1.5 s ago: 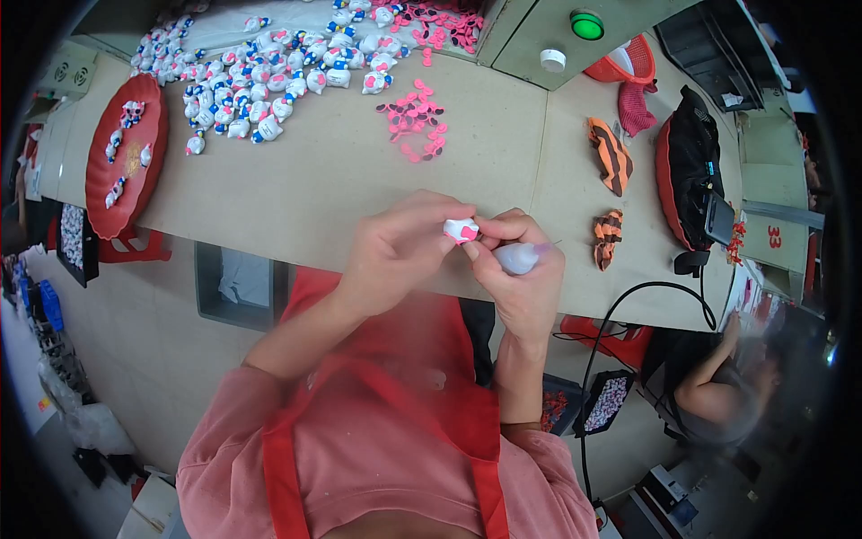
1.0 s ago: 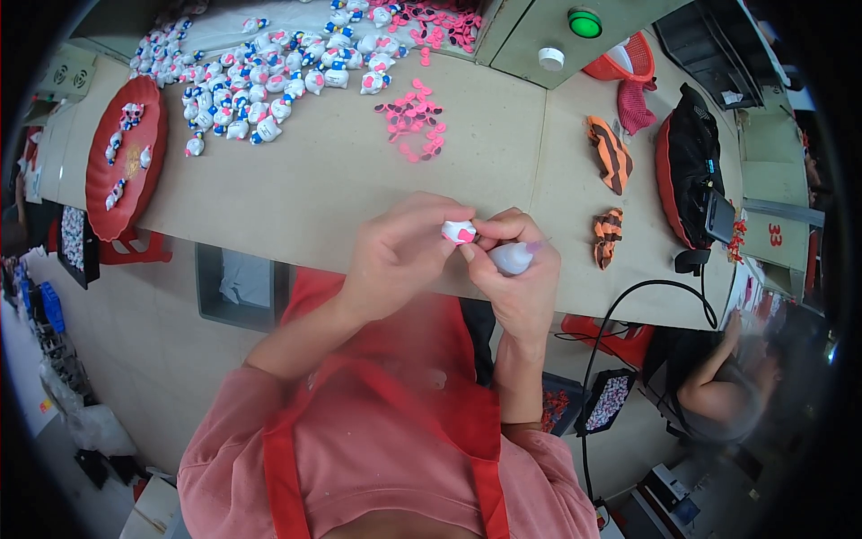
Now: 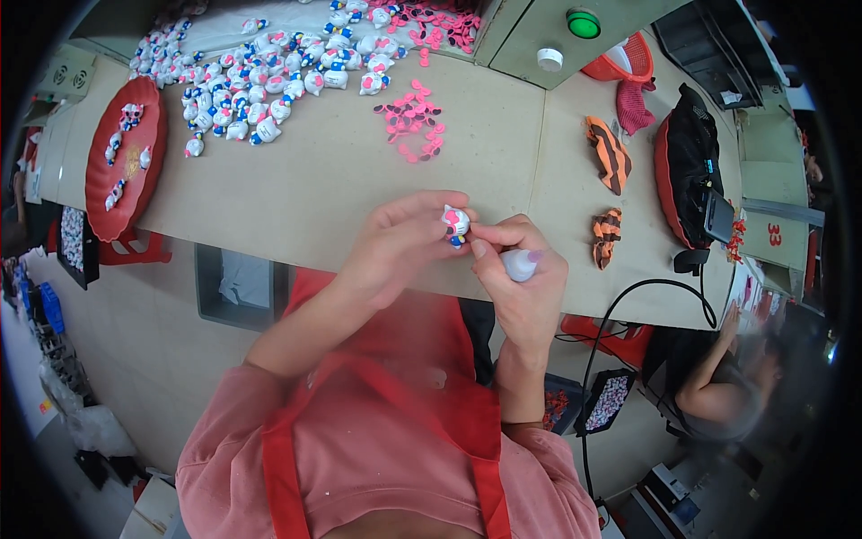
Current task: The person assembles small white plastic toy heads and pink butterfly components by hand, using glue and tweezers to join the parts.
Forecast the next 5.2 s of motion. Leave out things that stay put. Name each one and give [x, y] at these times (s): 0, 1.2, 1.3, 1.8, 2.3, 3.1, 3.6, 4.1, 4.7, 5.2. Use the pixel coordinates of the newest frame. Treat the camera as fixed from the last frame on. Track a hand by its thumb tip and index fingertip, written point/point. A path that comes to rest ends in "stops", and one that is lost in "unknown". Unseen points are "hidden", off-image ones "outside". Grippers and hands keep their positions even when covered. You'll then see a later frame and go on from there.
glue bottle with purple needle tip: [520, 264] [509, 261] [509, 261] [515, 257] [514, 262] [514, 259] [555, 260] [544, 311] stops
left hand: [443, 220]/[464, 199] [445, 238]/[460, 205] [443, 238]/[461, 206] [451, 239]/[467, 201] [448, 245]/[469, 211] [455, 244]/[470, 208] [449, 227]/[460, 186] [448, 237]/[461, 189] [445, 240]/[460, 197] unknown
right hand: [473, 247]/[479, 232] [470, 246]/[475, 227] [472, 244]/[475, 228] [473, 242]/[480, 224] [470, 248]/[480, 224] [472, 245]/[481, 228] [530, 277]/[564, 227] [521, 303]/[540, 279] [512, 302]/[535, 275] [507, 306]/[533, 278]

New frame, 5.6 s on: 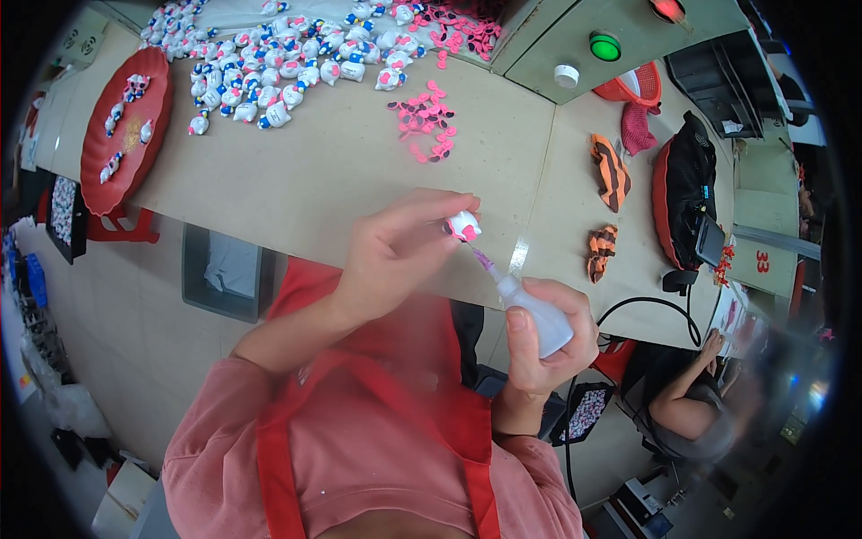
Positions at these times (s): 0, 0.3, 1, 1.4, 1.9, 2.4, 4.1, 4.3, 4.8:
white toy cat figurine with pink bow: [463, 226] [465, 229] [458, 229] [465, 223] [463, 230] [489, 224] [479, 153] [486, 156] hidden
glue bottle with purple needle tip: [537, 317] [543, 320] [574, 310] [553, 268] [545, 300] [551, 264] [594, 117] stops
left hand: [450, 241]/[468, 204] [452, 243]/[472, 208] [447, 242]/[468, 210] [451, 235]/[467, 201] [450, 240]/[466, 210] [463, 227]/[473, 199] [480, 145]/[487, 129] [486, 149]/[494, 135] unknown
right hand: [510, 310]/[533, 286] [520, 314]/[540, 292] [576, 318]/[579, 277] [557, 280]/[555, 238] [530, 301]/[545, 271] [509, 257]/[528, 235] [580, 125]/[605, 123] stops

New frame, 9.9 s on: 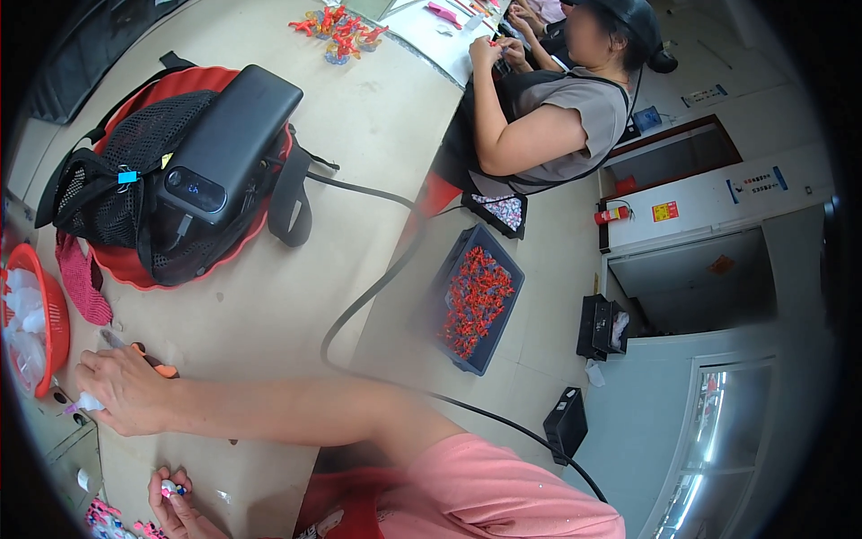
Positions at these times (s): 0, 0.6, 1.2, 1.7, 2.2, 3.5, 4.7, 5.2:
glue bottle with purple needle tip: [89, 402] [88, 405] [88, 405] [88, 403] [90, 405] [105, 339] [282, 492] outside
left hand: [171, 496]/[160, 476] [171, 496]/[160, 477] [171, 496]/[160, 476] [171, 496]/[160, 475] [173, 498]/[163, 477] [180, 514]/[152, 488] [253, 526]/[243, 506] [244, 535]/[256, 524]
right hand: [104, 410]/[98, 389] [104, 410]/[97, 389] [105, 412]/[98, 389] [104, 411]/[97, 387] [105, 410]/[99, 389] [94, 359]/[95, 345] [271, 509]/[264, 494] [244, 460]/[231, 431]

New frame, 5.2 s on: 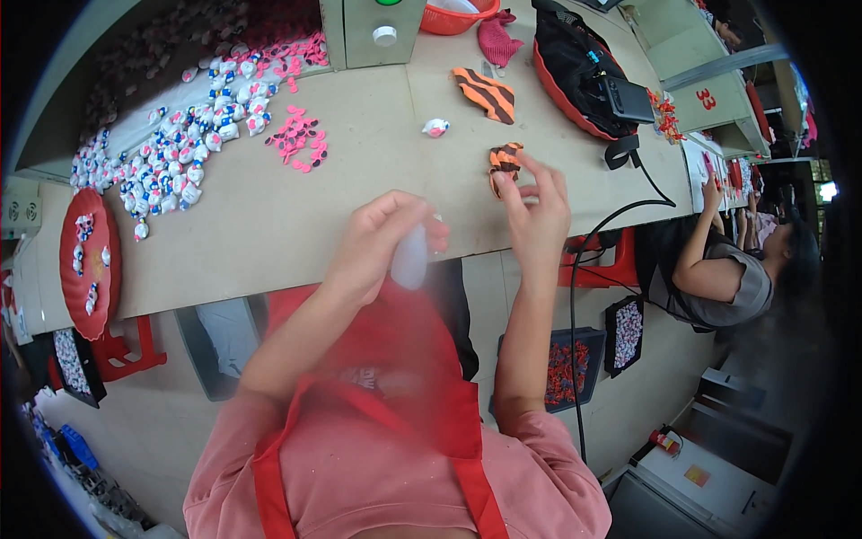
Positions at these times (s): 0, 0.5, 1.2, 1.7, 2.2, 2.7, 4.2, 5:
glue bottle with purple needle tip: [409, 256] [412, 280] [402, 332] [407, 319] [432, 315] [437, 318] [451, 320] [440, 320]
small crumpled orange striped cloth: [505, 166] [451, 224] [489, 169] [513, 137] stops
thin metal cutter blade: [488, 70] [488, 70] [516, 63] [544, 58] [455, 259] [449, 254] stops
left hand: [418, 202]/[431, 215] [434, 236]/[447, 247] [399, 282]/[420, 292] [404, 273]/[429, 279] [434, 277]/[452, 282] [437, 281]/[454, 286] [447, 282]/[462, 288] [452, 290]/[455, 293]
right hand: [497, 184]/[508, 169] [444, 221]/[436, 208] [469, 75]/[477, 68] [555, 51]/[556, 45] [478, 269]/[467, 257] [469, 265]/[457, 251] [467, 274]/[459, 254] [466, 271]/[459, 254]

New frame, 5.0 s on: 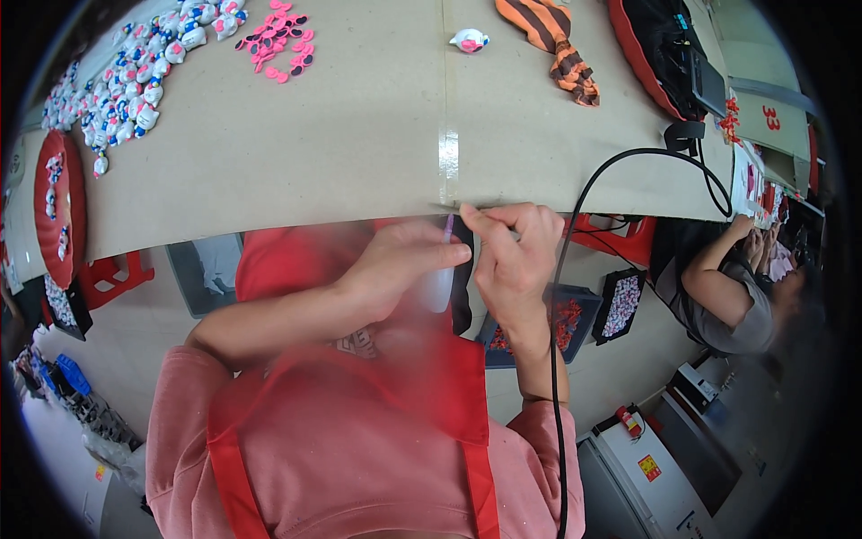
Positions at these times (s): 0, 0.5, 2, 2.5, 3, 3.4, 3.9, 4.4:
white toy cat figurine with pink bow: [469, 40] [469, 40] [196, 125] [81, 207] [204, 116] [201, 120] [195, 117] [196, 125]
glue bottle with purple needle tip: [438, 282] [434, 295] [722, 196] [249, 103] [436, 116] [363, 89] [373, 159] [347, 161]
thin metal cutter blade: [455, 209] [531, 120] [575, 21] stops
left hand: [459, 249]/[461, 250] [460, 268]/[456, 266] [174, 118]/[269, 44] [120, 197]/[85, 149] [247, 126]/[217, 66] [201, 133]/[219, 77] [219, 141]/[200, 90] [220, 150]/[199, 102]
right hand: [480, 229]/[476, 209] [551, 151]/[550, 122] [709, 209]/[700, 120] [224, 169]/[231, 74] [397, 144]/[395, 86] [336, 127]/[354, 50] [350, 180]/[374, 89] [299, 189]/[352, 109]

